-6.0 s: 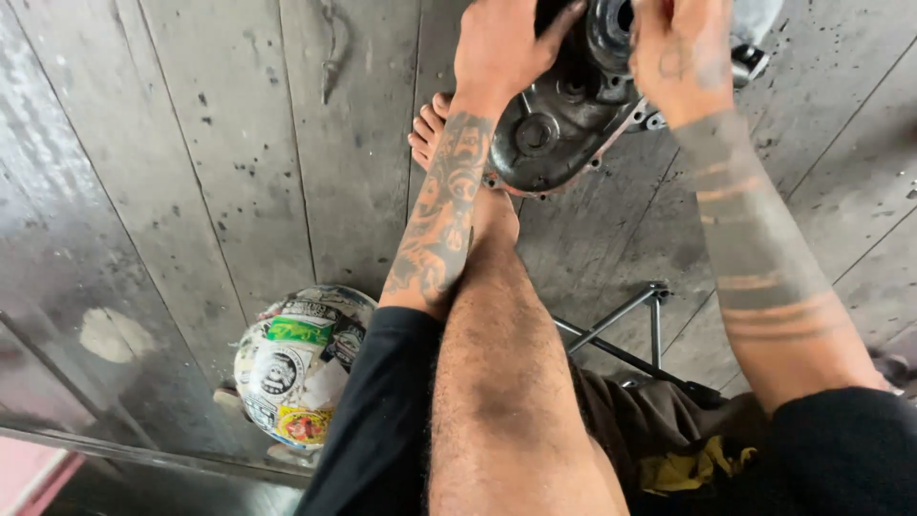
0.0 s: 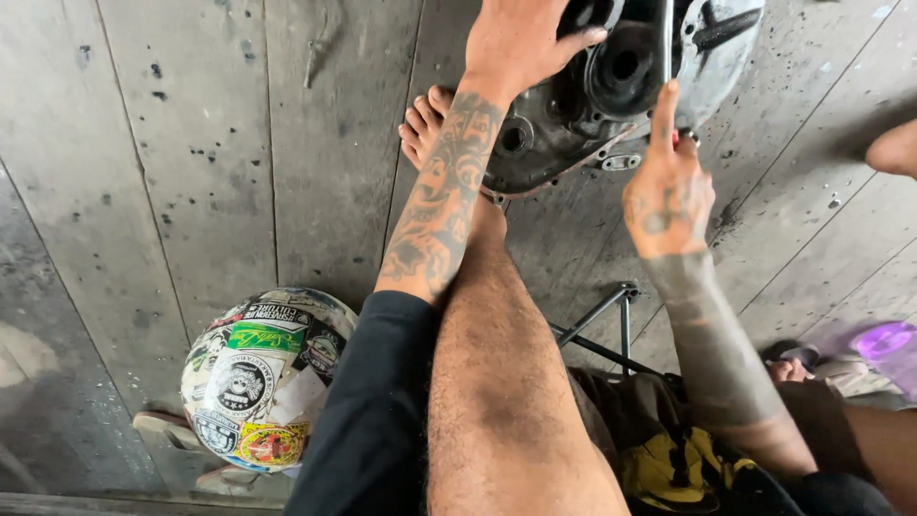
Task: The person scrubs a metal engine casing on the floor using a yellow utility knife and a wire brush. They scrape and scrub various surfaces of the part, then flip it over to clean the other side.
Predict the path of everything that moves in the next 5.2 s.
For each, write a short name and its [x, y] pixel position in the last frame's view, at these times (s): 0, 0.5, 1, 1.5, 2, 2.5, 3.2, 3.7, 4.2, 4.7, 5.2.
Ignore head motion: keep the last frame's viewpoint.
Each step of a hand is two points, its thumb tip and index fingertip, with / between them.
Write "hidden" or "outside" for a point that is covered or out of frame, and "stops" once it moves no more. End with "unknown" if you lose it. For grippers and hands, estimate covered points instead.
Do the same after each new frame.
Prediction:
metal engine casing: hidden hidden [613, 87] [634, 82] [645, 87] [648, 91] [645, 81] [644, 77] [634, 85] [633, 90] [638, 92]
red-handled wire brush: [666, 57] [667, 108] [689, 189] [686, 108] [660, 80] [657, 45] [656, 52] [645, 37] outside [662, 17] [658, 44]
right hand: [655, 160]/[681, 83] [669, 194]/[686, 135] [692, 251]/[716, 202] [676, 189]/[701, 143] [658, 155]/[672, 118] [657, 101]/[672, 66] [657, 114]/[675, 70] [651, 89]/[665, 47] [673, 14]/outside [660, 39]/outside [664, 87]/[676, 48]

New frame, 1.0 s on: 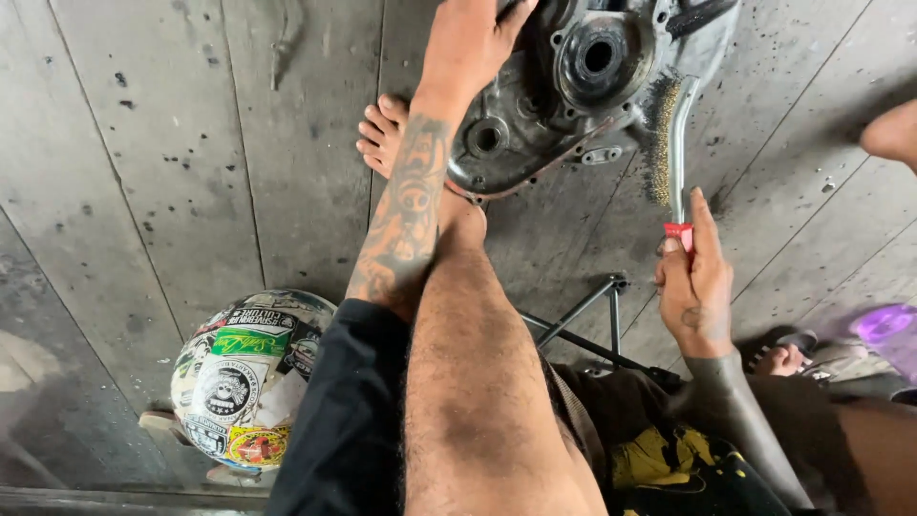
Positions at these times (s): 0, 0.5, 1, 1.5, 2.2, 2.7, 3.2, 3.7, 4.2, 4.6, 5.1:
metal engine casing: [590, 75] [611, 68] [625, 72] [629, 76] [626, 66] [624, 61] [614, 71] [613, 75] [619, 77] [621, 76] [626, 79]
red-handled wire brush: [673, 179] [663, 95] [637, 66] [630, 29] [630, 36] [618, 20] outside outside [631, 28] [634, 12] [646, 39]
left hand: outside [535, 32]/outside [596, 43]/outside [602, 39]/outside [596, 37]/outside [598, 34]/outside [601, 39]/outside [606, 34]/outside [608, 38]/outside [612, 34]/outside [607, 42]/outside
right hand: [676, 243]/[702, 191] [656, 180]/[681, 131] [638, 145]/[650, 105] [632, 89]/[647, 50] [635, 102]/[650, 55] [627, 75]/[640, 30] outside [633, 22]/outside [639, 74]/[652, 31] [637, 52]/[652, 6] [649, 102]/[670, 58]

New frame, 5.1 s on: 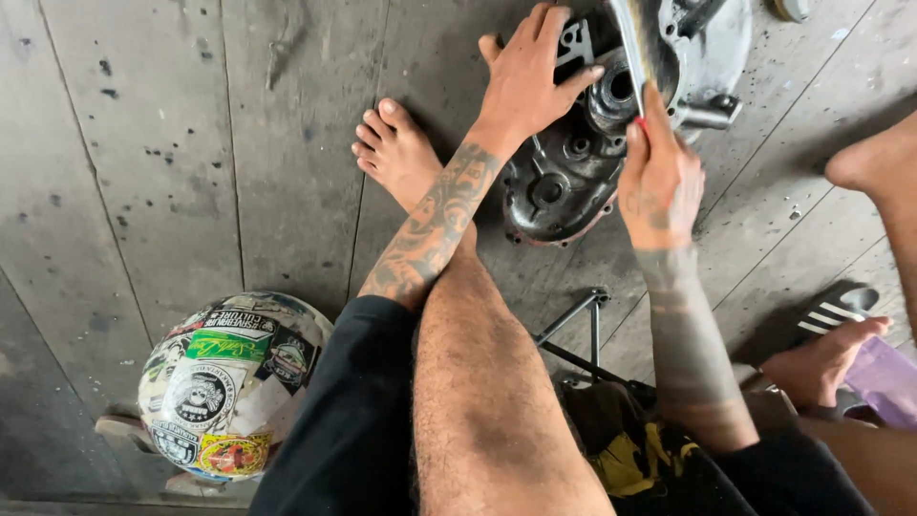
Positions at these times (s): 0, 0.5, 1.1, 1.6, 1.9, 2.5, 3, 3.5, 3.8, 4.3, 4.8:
red-handled wire brush: [635, 69] [639, 96] [626, 47] [632, 46] [652, 98] [620, 76] [622, 101] [626, 119] [610, 64] [617, 80] [605, 78]
left hand: [597, 68]/[568, 22] [599, 69]/[571, 3] [602, 76]/[575, 15] [589, 64]/[575, 15] [579, 53]/[580, 1] [555, 41]/outside [545, 38]/outside [538, 39]/outside [533, 41]/[537, 0] [527, 45]/outside [520, 45]/[513, 2]
right hand: [636, 127]/[656, 88] [646, 160]/[655, 124] [635, 88]/[634, 57] [643, 69]/[630, 46] [673, 136]/[649, 124] [641, 108]/[614, 95] [655, 137]/[618, 134] [658, 157]/[636, 162] [632, 75]/[612, 69] [658, 123]/[632, 110] [634, 114]/[607, 98]

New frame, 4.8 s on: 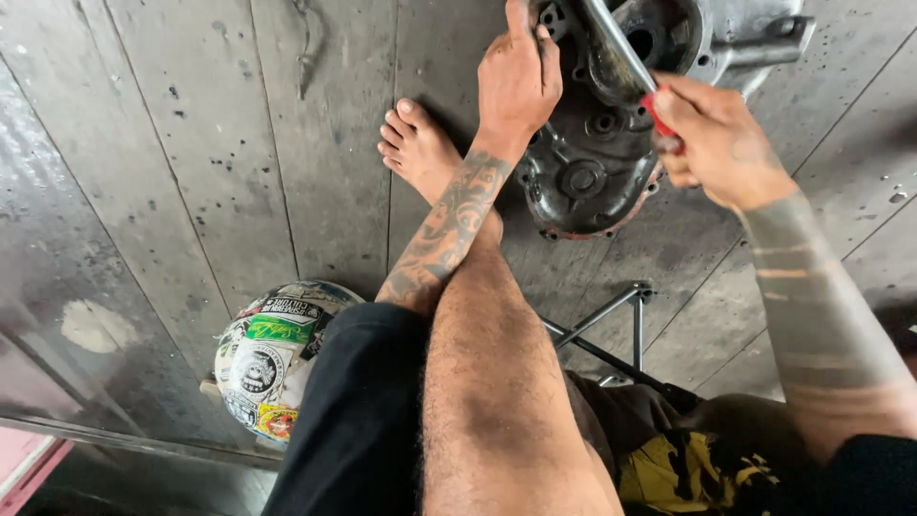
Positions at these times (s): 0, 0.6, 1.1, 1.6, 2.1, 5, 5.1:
metal engine casing: [633, 83] [647, 87] [696, 45] [710, 51] [718, 51] outside outside
red-handled wire brush: [630, 60] outside [889, 158] [814, 154] [803, 158] outside outside
left hand: [542, 32]/outside [547, 47]/outside [564, 43]/[548, 1] [570, 51]/[551, 4] [564, 51]/[542, 4] unknown
right hand: [662, 99]/[637, 81] [611, 3]/outside [868, 204]/[860, 177] [775, 227]/[792, 186] [765, 230]/[786, 185] outside outside

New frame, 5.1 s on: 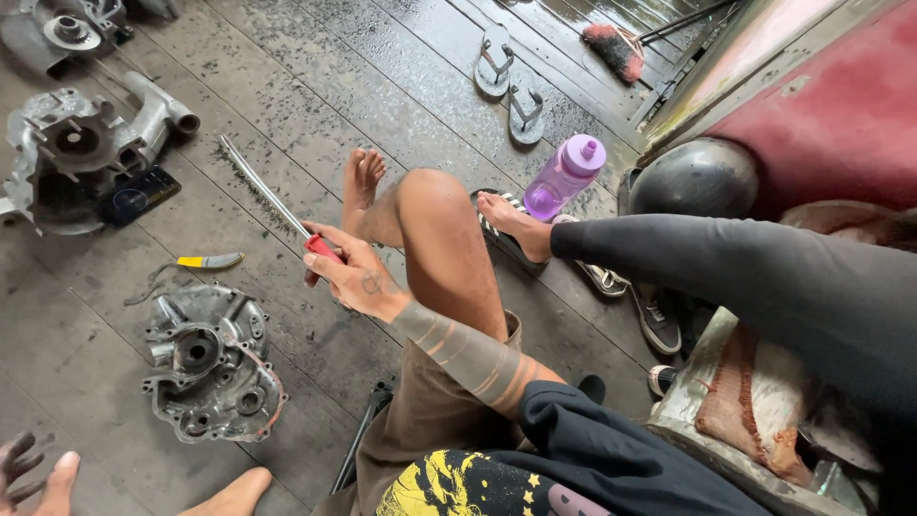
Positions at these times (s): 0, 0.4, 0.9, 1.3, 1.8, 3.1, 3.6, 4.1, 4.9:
metal engine casing: [212, 363] [212, 363] [212, 363] [184, 350] [237, 371] [225, 379] [252, 368] [273, 356] [241, 372]
red-handled wire brush: [279, 208] [282, 208] [275, 212] [328, 217] [261, 296] [234, 319] [289, 353] [276, 359] [333, 338]
left hand: [76, 453]/[26, 437] [91, 451]/[46, 433] [148, 425]/[101, 407] [239, 384]/[237, 375] [294, 434]/[281, 432] [203, 410]/[199, 418] [243, 405]/[229, 417] [286, 410]/[284, 424] [248, 404]/[223, 397]
right hand: [306, 256]/[298, 224] [309, 257]/[300, 225] [307, 265]/[303, 233] [341, 238]/[324, 207] [282, 328]/[265, 293] [254, 349]/[252, 319] [305, 358]/[310, 364] [298, 373]/[295, 355] [335, 346]/[344, 340]

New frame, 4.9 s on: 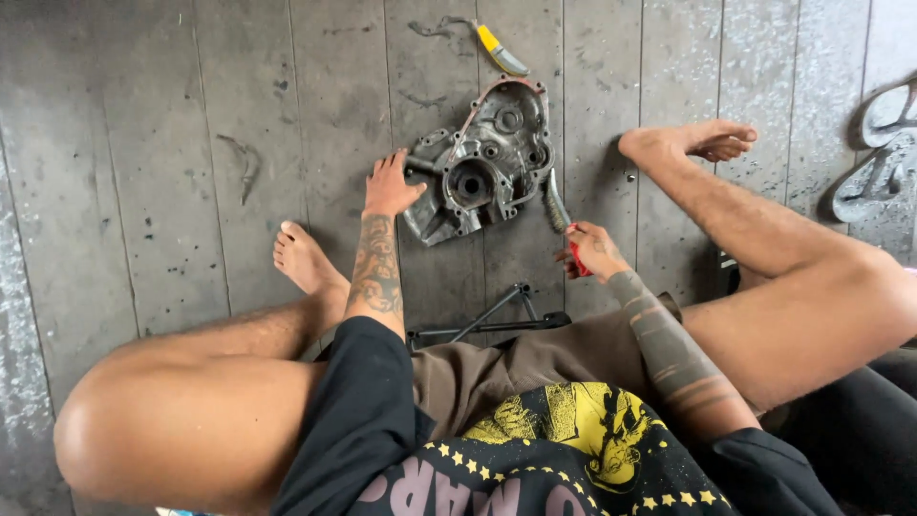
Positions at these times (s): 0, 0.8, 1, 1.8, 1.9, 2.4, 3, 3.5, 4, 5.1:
metal engine casing: [480, 163] [451, 164] [456, 171] [454, 156] stops
red-handled wire brush: [563, 222] [532, 178] [539, 177] [448, 210] [444, 210] [438, 201] [418, 160] [416, 147] [432, 179] [417, 165]
left hand: [423, 184]/[403, 153] [405, 214]/[383, 201] [418, 225]/[397, 215] [384, 195]/[361, 193] [385, 193]/[358, 188] [394, 202]/[363, 186] [396, 203]/[368, 185] stops
right hand: [565, 231]/[561, 231] [533, 205]/[534, 200] [544, 210]/[548, 195] [464, 252]/[459, 222] [462, 250]/[454, 221] [453, 235]/[447, 209] [435, 202]/[426, 175] [432, 186]/[428, 157] [455, 224]/[450, 196] [438, 208]/[431, 179]

